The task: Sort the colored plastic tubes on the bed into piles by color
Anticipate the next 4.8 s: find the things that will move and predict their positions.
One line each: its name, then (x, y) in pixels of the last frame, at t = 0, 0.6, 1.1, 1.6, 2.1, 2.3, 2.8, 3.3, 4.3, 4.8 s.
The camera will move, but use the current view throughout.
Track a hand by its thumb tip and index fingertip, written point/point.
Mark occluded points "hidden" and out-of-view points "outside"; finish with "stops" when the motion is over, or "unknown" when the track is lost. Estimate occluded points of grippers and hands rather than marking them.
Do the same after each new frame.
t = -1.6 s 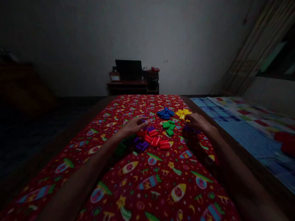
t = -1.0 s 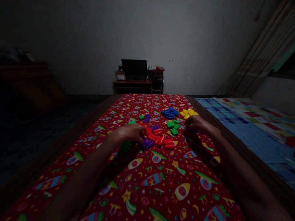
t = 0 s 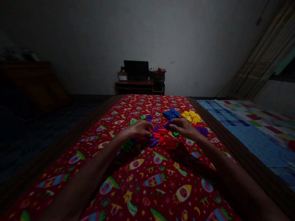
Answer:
purple plastic tube block: (168, 125) (192, 131) (187, 133) (187, 133) (187, 133) (187, 133) hidden hidden hidden hidden
purple plastic tube block: (153, 131) (162, 128) (157, 129) stops
purple plastic tube block: (154, 142) (154, 142) (154, 142) (157, 140) (157, 140) (156, 140) (160, 125) (171, 150) hidden hidden
left hand: (151, 136)/(153, 133) (163, 128)/(161, 125) (150, 145)/(150, 143) (150, 147)/(151, 143) (153, 145)/(151, 141) (151, 144)/(151, 143) (156, 126)/(154, 127) (165, 134)/(165, 137) (118, 125)/(121, 122) (119, 125)/(123, 125)
right hand: (170, 126)/(170, 130) (181, 122)/(180, 124) (193, 123)/(190, 122) unknown

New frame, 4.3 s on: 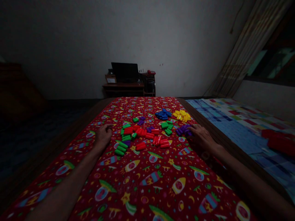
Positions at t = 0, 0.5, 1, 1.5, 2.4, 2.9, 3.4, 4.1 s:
right hand: (188, 136)/(185, 130) (178, 129)/(176, 128) (190, 123)/(188, 121) (183, 128)/(180, 129) (170, 131)/(169, 135) (149, 128)/(147, 125) unknown

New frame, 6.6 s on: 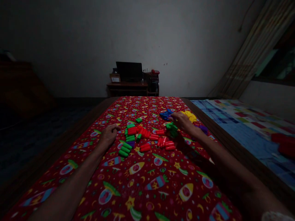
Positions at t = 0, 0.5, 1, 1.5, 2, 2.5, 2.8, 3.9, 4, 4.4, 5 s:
purple plastic tube block: (171, 118) (198, 127) hidden hidden hidden hidden hidden hidden hidden hidden hidden
purple plastic tube block: (132, 144) (132, 144) (132, 144) (126, 145) (154, 128) (203, 128) hidden hidden hidden hidden hidden
green plastic tube block: (130, 139) (130, 139) (130, 139) (130, 139) (130, 139) (130, 139) (130, 139) (130, 139) (130, 141) (127, 149) (127, 149)
left hand: (115, 130)/(120, 130) (116, 130)/(120, 130) (116, 130)/(121, 130) (116, 130)/(121, 131) (116, 130)/(121, 130) (116, 130)/(120, 130) (116, 130)/(120, 130) (116, 130)/(121, 130) (116, 130)/(121, 130) (116, 130)/(121, 130) (127, 130)/(130, 125)
right hand: (170, 119)/(170, 120) (201, 123)/(200, 124) (194, 118)/(192, 121) (129, 148)/(128, 147) (149, 133)/(145, 131) (203, 126)/(198, 120) (207, 121)/(202, 118) (138, 136)/(137, 136) (136, 140)/(135, 141) (155, 129)/(153, 128) (152, 134)/(149, 132)

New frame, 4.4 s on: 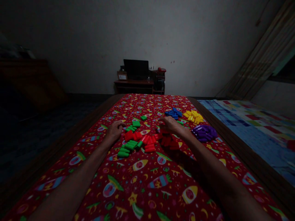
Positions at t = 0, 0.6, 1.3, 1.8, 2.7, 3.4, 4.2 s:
green plastic tube block: (136, 123) (136, 124) (135, 129) (146, 122) hidden hidden hidden
green plastic tube block: (124, 152) (124, 152) (124, 152) (124, 152) (124, 152) (127, 147) (130, 142)
left hand: (121, 126)/(126, 127) (132, 126)/(135, 122) (137, 129)/(138, 127) (144, 124)/(142, 120) (141, 120)/(144, 117) (172, 128)/(175, 122) (130, 145)/(134, 134)
right hand: (160, 127)/(158, 126) (156, 132)/(154, 130) (165, 125)/(165, 127) (152, 122)/(152, 125) (170, 116)/(171, 118) (174, 107)/(174, 111) (137, 151)/(132, 146)

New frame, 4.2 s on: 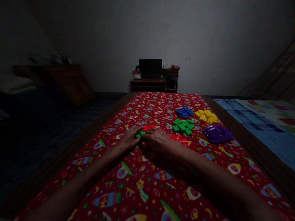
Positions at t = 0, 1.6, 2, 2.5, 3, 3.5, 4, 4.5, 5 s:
green plastic tube block: (140, 134) (166, 122) hidden hidden hidden hidden hidden hidden hidden
green plastic tube block: (149, 139) (149, 139) (160, 139) (161, 125) (184, 123) hidden hidden hidden hidden
red plastic tube block: (183, 141) (183, 141) (183, 141) (183, 141) (183, 141) (183, 141) (179, 142) (201, 146) (207, 148)
right hand: (146, 144)/(142, 139) (168, 119)/(169, 123) (183, 119)/(180, 119) (162, 125)/(167, 130) (184, 121)/(185, 121) (190, 119)/(189, 119) (182, 149)/(176, 142) (200, 150)/(195, 139) (196, 120)/(193, 120)

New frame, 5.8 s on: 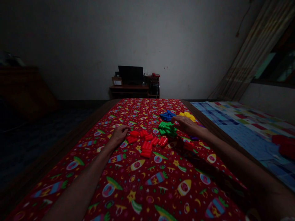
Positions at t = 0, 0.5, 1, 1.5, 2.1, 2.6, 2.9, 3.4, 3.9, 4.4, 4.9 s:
red plastic tube block: (163, 141) (163, 141) (163, 142) (166, 143) (184, 142) (184, 142) (184, 142) (184, 142) hidden hidden hidden
red plastic tube block: (146, 153) (146, 153) (146, 153) hidden hidden (151, 153) (151, 154) (154, 155) (183, 145) (183, 149) hidden
red plastic tube block: (155, 141) (155, 141) (155, 141) (155, 141) (155, 141) (155, 141) (155, 141) (155, 141) (155, 141) (159, 142) (162, 144)
left hand: (128, 130)/(131, 130) (128, 130)/(131, 130) (128, 130)/(131, 130) (163, 140)/(163, 139) (148, 155)/(149, 146) (152, 146)/(152, 148) (148, 148)/(151, 146) (151, 149)/(150, 147) (180, 151)/(180, 145) (162, 144)/(163, 143) (164, 145)/(164, 138)
right hand: (175, 126)/(173, 126) (191, 144)/(189, 147) (169, 145)/(163, 143) (168, 144)/(163, 137) (188, 137)/(187, 139) (163, 160)/(159, 154) (157, 164)/(150, 160) (158, 162)/(155, 159) (189, 135)/(193, 139) (186, 130)/(191, 137) (172, 147)/(170, 147)

